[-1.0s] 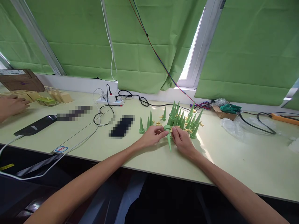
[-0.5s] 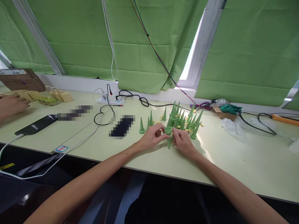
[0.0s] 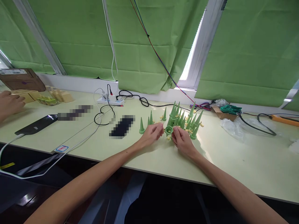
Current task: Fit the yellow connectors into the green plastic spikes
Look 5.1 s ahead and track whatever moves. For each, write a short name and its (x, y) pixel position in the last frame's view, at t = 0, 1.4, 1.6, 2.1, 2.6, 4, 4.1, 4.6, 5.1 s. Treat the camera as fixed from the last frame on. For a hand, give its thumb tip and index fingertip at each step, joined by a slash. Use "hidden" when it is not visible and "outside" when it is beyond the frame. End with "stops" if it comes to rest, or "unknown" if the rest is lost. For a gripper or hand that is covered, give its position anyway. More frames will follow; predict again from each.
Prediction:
green plastic spike: (169, 130) (166, 133) (166, 131) (164, 131) (164, 131) (160, 133) (160, 133) hidden hidden
yellow connector: (173, 129) (170, 130) (169, 132) (167, 135) (167, 137) (168, 136) (168, 136) (169, 131) (170, 133)
left hand: (163, 124)/(162, 134) (170, 134)/(163, 136) (169, 132)/(166, 134) (168, 128)/(169, 134) (169, 130)/(168, 136) (161, 124)/(159, 122) (161, 124)/(159, 124) (167, 137)/(169, 135) (169, 137)/(167, 140)
right hand: (174, 128)/(175, 137) (170, 130)/(175, 140) (169, 131)/(174, 140) (164, 138)/(172, 144) (163, 139)/(171, 145) (169, 138)/(168, 138) (168, 137)/(168, 138) (170, 132)/(170, 132) (172, 131)/(170, 132)

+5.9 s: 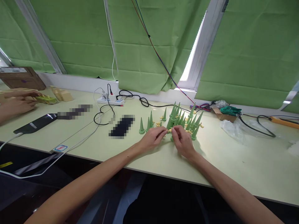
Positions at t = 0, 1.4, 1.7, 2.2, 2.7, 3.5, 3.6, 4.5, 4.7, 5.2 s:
left hand: (166, 132)/(167, 135) (164, 126)/(162, 122) (166, 128)/(162, 133) (164, 127)/(161, 133) (163, 125)/(160, 131) (166, 128)/(165, 132) (166, 130)/(165, 132) (167, 136)/(166, 134) (167, 134)/(166, 132) (166, 134)/(165, 132)
right hand: (173, 130)/(172, 132) (171, 131)/(172, 133) (171, 132)/(172, 134) (170, 134)/(171, 137) (168, 136)/(169, 138) (167, 135)/(167, 137) (168, 134)/(168, 137) (170, 131)/(172, 141) (169, 131)/(170, 135) (168, 133)/(168, 135)

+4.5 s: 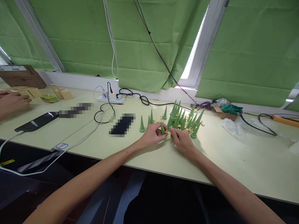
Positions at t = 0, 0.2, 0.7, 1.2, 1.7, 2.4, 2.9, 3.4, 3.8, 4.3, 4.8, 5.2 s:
right hand: (171, 129)/(173, 139) (170, 130)/(170, 134) (169, 132)/(169, 133) (168, 133)/(168, 130) (169, 132)/(169, 134) (169, 131)/(168, 135) (169, 132)/(168, 134) (168, 132)/(167, 132) (169, 132)/(167, 133) (168, 133)/(167, 132) (168, 132)/(168, 135) (168, 133)/(167, 132)

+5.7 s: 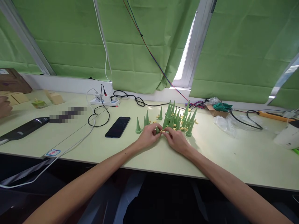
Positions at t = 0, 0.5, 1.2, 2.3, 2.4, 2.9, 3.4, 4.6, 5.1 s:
green plastic spike: (157, 131) (158, 131) (157, 132) (159, 130) (162, 129) (165, 127) (165, 127) hidden hidden
left hand: (161, 133)/(162, 132) (161, 133)/(162, 133) (161, 132)/(163, 134) (160, 136)/(163, 131) (161, 136)/(163, 130) (160, 132)/(162, 132) (161, 137)/(163, 138) (141, 128)/(139, 122) (143, 129)/(141, 130)
right hand: (164, 133)/(163, 132) (164, 133)/(164, 132) (165, 133)/(164, 133) (163, 137)/(167, 140) (163, 137)/(167, 141) (167, 135)/(170, 139) (169, 134)/(173, 139) (160, 133)/(155, 131) (158, 133)/(155, 134)

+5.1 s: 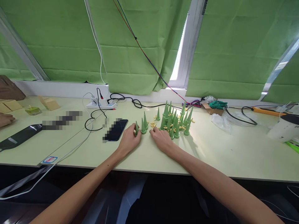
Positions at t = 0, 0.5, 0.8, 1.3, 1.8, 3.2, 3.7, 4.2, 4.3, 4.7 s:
green plastic spike: (137, 129) (147, 129) (154, 127) (156, 131) stops
yellow connector: hidden (152, 133) (158, 132) stops
left hand: (141, 130)/(139, 131) (149, 124)/(144, 131) (157, 122)/(149, 129) (161, 129)/(158, 132) (161, 128)/(158, 132) (160, 125)/(158, 130) stops
right hand: (157, 134)/(153, 135) (158, 137)/(154, 137) (164, 139)/(157, 138) (164, 133)/(157, 131) (163, 132)/(157, 132) (162, 132)/(160, 134) (162, 132)/(161, 135) (161, 132)/(163, 137) (161, 132)/(161, 133) (161, 134)/(158, 132)

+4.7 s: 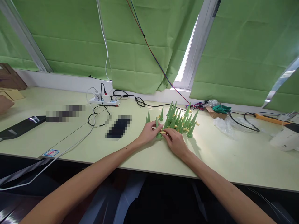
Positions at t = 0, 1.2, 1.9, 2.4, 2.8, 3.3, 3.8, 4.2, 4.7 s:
left hand: (164, 125)/(162, 130) (162, 124)/(164, 127) (164, 125)/(162, 136) (167, 129)/(161, 135) (168, 129)/(166, 133) (163, 122)/(161, 133) (164, 123)/(164, 133) (164, 124)/(167, 132) (166, 128)/(167, 130)
right hand: (164, 134)/(162, 132) (166, 132)/(166, 138) (169, 130)/(167, 131) (170, 130)/(169, 136) (170, 129)/(169, 136) (169, 130)/(167, 132) (168, 131)/(166, 133) (168, 131)/(167, 133) (169, 131)/(172, 138)

